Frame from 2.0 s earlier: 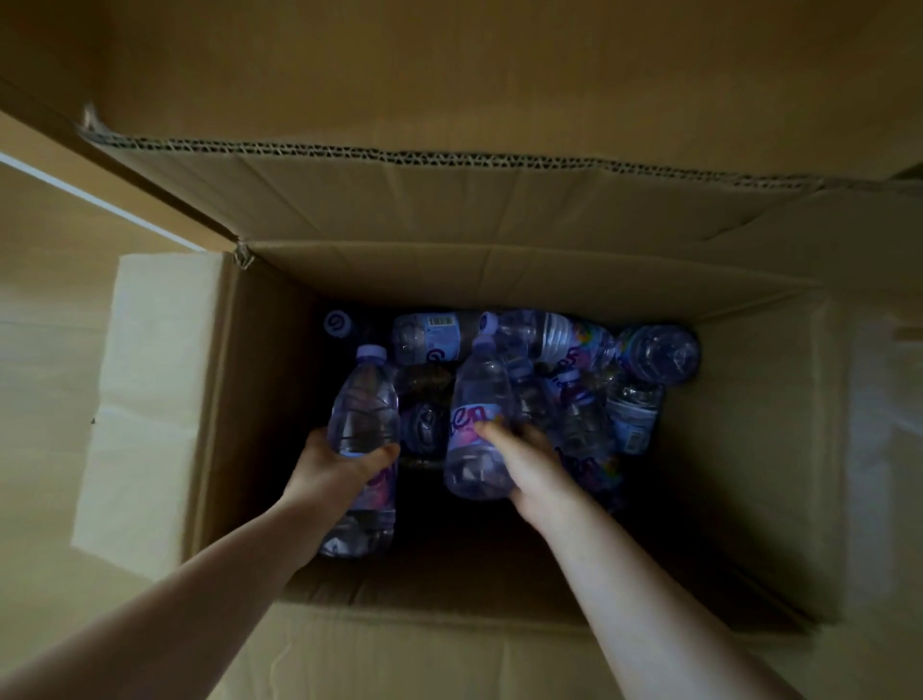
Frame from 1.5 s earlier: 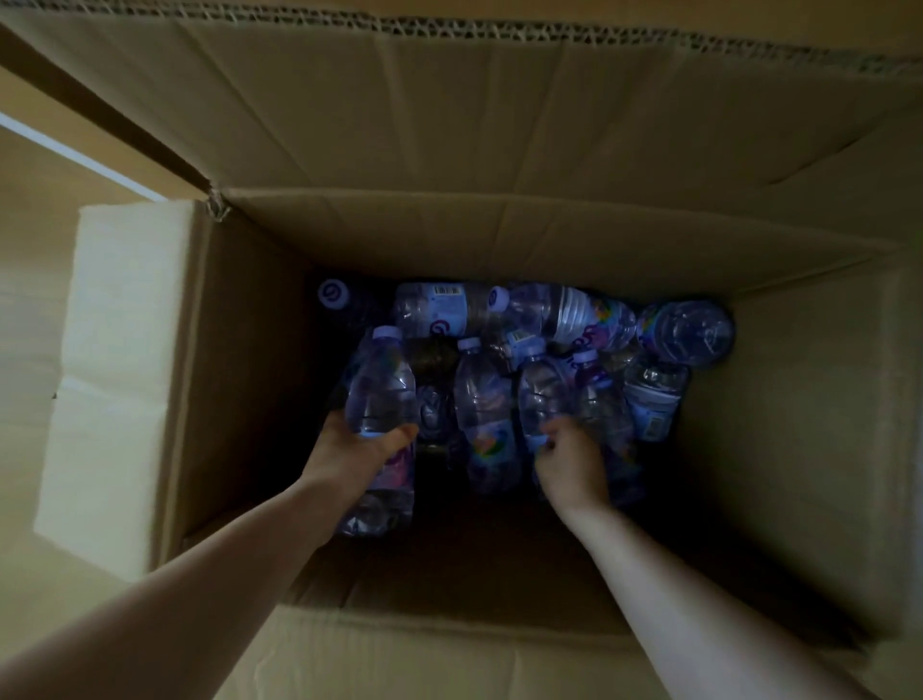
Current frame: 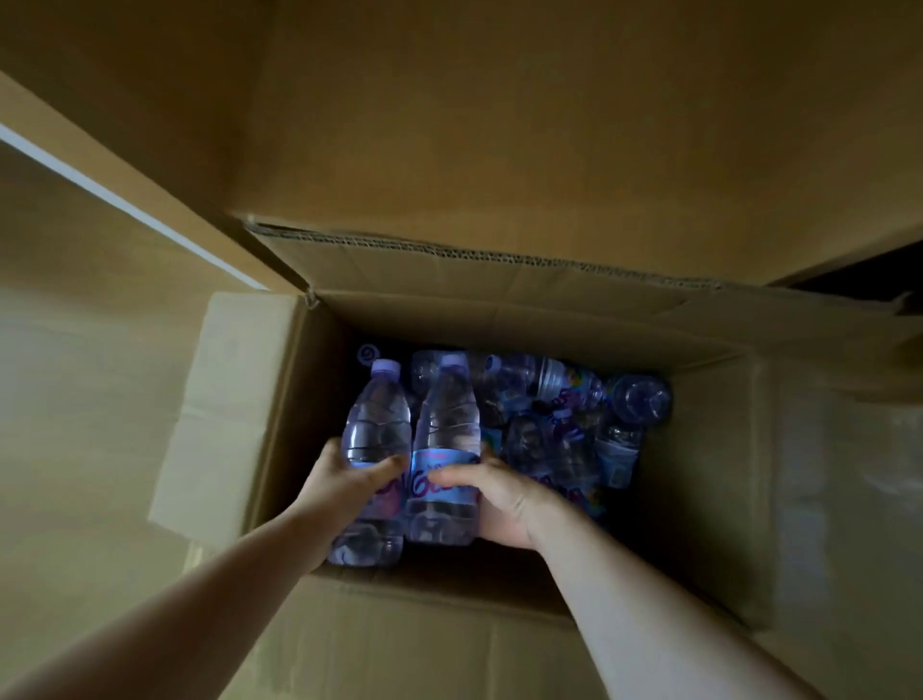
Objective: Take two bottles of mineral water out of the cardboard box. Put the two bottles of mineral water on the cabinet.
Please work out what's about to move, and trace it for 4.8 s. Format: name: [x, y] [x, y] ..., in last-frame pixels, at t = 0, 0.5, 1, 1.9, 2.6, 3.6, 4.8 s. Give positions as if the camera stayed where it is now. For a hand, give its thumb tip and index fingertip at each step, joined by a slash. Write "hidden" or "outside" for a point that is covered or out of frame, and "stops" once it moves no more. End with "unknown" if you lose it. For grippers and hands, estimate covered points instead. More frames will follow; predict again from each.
clear water bottle with purple cap: [374, 462] [192, 594] hidden hidden hidden hidden hidden
clear water bottle with purple cap: [446, 452] [347, 513] hidden hidden hidden hidden hidden
left hand: [406, 458]/[381, 450] [253, 580]/[199, 547] unknown
right hand: [421, 487]/[424, 458] [245, 545]/[348, 486] unknown

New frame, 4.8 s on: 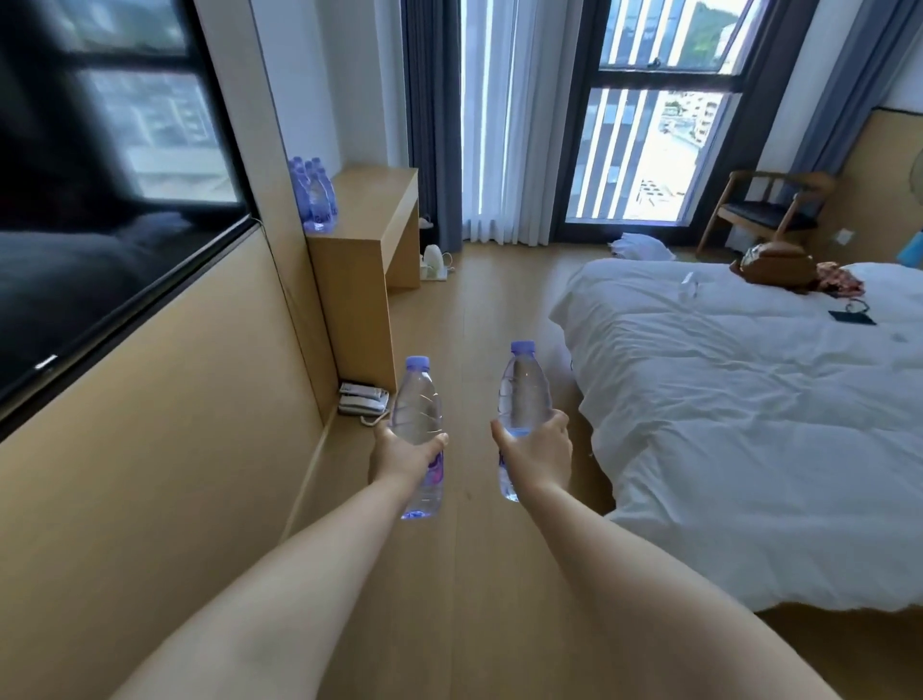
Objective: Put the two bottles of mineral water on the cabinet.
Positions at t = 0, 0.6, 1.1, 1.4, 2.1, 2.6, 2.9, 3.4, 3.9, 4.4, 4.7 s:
clear water bottle with purple cap: [418, 437] [435, 262] [444, 215] [441, 189] [381, 173] [355, 176] [351, 181] [344, 185] [336, 186] [340, 176] [341, 174]
clear water bottle with purple cap: [522, 421] [489, 254] [487, 208] [472, 176] [405, 156] [369, 157] [362, 164] [354, 164] [348, 165] stops
left hand: [446, 431]/[402, 423] [451, 261]/[426, 263] [455, 214]/[434, 219] [449, 190]/[429, 191] [386, 175]/[370, 178] [359, 184]/[350, 180] [357, 190]/[341, 189] [350, 193]/[331, 195] [338, 194]/[332, 196] [339, 180]/[336, 184] [340, 180]/[338, 183]
right hand: [496, 420]/[544, 416] [474, 259]/[501, 264] [475, 214]/[494, 219] [461, 185]/[476, 188] [395, 170]/[404, 170] [365, 176]/[357, 180] [360, 184]/[347, 185] [351, 186]/[339, 182] [346, 188]/[341, 187] stops

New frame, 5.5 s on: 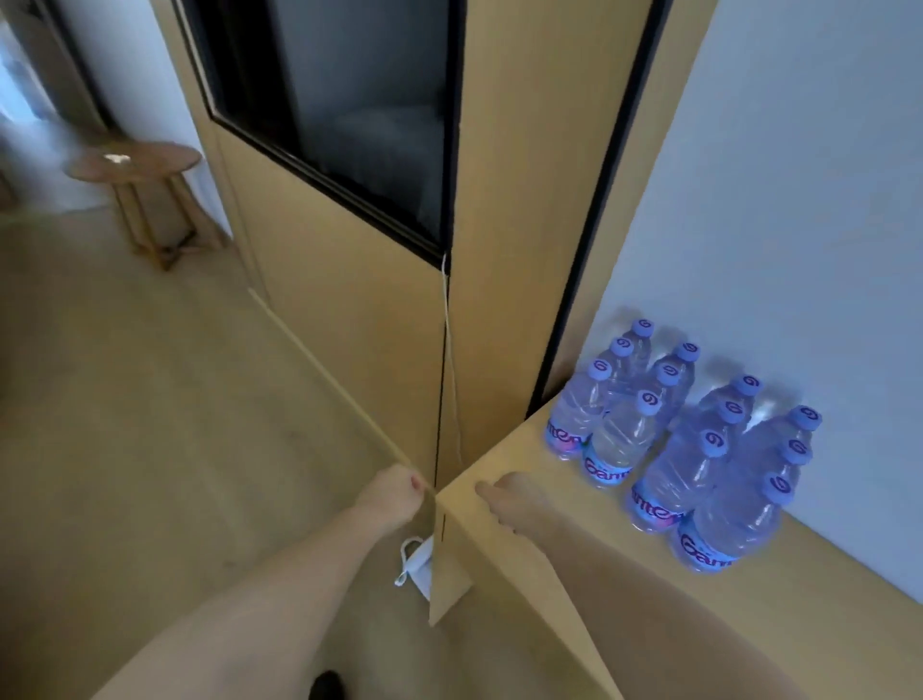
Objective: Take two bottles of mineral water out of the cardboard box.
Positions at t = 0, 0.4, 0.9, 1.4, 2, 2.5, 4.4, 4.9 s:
left hand: [414, 489]/[425, 502] [173, 418]/[178, 429] outside/[13, 409] outside outside outside outside unknown
right hand: [477, 483]/[492, 507] [241, 394]/[268, 415] [91, 363]/[102, 363] [56, 261]/[66, 248] outside outside/[11, 163] outside unknown

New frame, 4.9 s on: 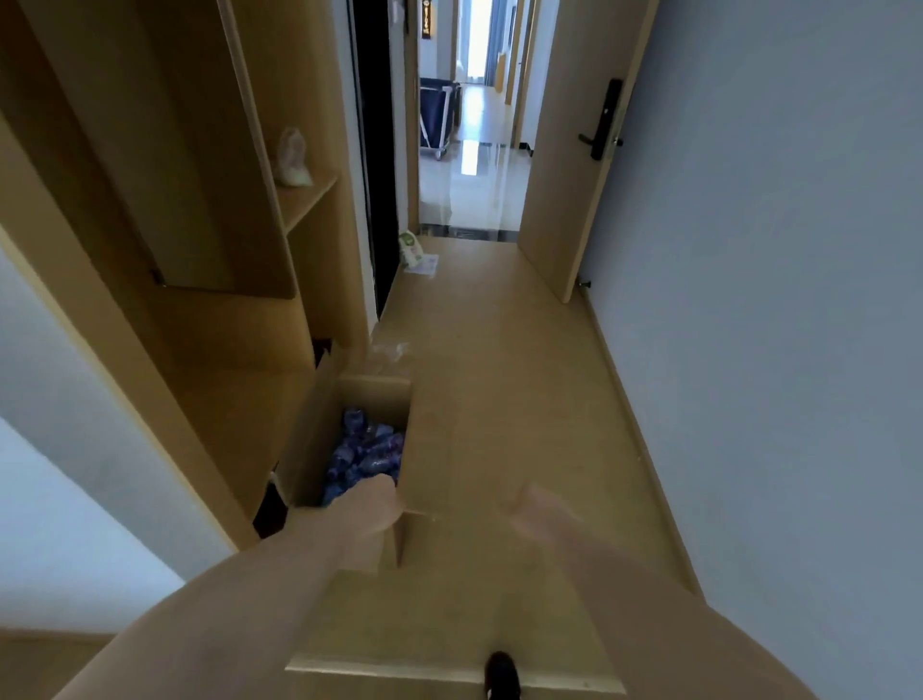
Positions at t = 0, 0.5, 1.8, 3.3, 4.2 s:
clear water bottle with purple cap: hidden hidden [366, 429] [376, 481] [376, 494]
clear water bottle with purple cap: hidden hidden [375, 426] [375, 426] [374, 457]

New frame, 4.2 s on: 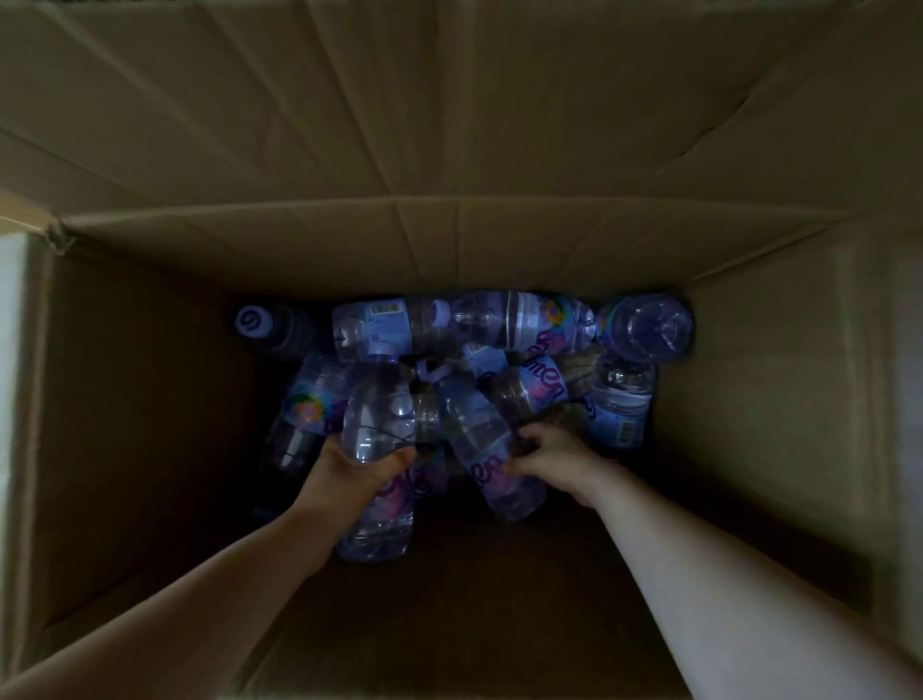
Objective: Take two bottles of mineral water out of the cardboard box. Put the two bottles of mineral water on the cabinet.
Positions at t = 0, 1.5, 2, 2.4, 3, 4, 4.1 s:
clear water bottle with purple cap: [379, 459] [296, 474] hidden hidden hidden hidden hidden
clear water bottle with purple cap: [485, 440] [482, 460] hidden hidden hidden hidden hidden
left hand: [416, 449]/[401, 438] [331, 496]/[290, 466] unknown
right hand: [497, 467]/[500, 440] [443, 460]/[510, 422] unknown

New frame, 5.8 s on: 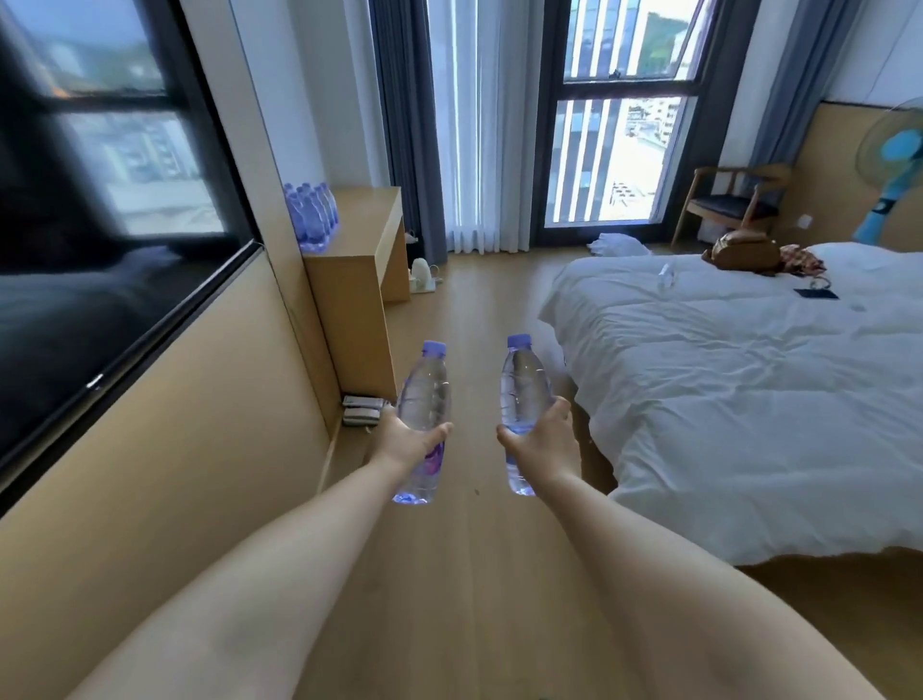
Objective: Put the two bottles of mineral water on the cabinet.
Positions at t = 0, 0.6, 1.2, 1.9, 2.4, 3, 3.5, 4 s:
clear water bottle with purple cap: [421, 423] [431, 275] [410, 227] [388, 207] [360, 202] [336, 199] [324, 200] [310, 199]
clear water bottle with purple cap: [524, 414] [494, 269] [456, 219] [416, 194] [377, 202] [342, 196] [328, 196] [315, 195]
left hand: [452, 421]/[411, 415] [448, 268]/[423, 276] [421, 219]/[402, 228] [396, 201]/[382, 210] [366, 195]/[350, 202] [342, 198]/[332, 197] [328, 204]/[319, 194] [310, 202]/[312, 196]
right hand: [500, 426]/[546, 404] [486, 274]/[505, 263] [450, 222]/[464, 216] [413, 197]/[419, 191] [372, 200]/[378, 203] [344, 195]/[341, 201] [335, 198]/[326, 198] [317, 197]/[311, 195]

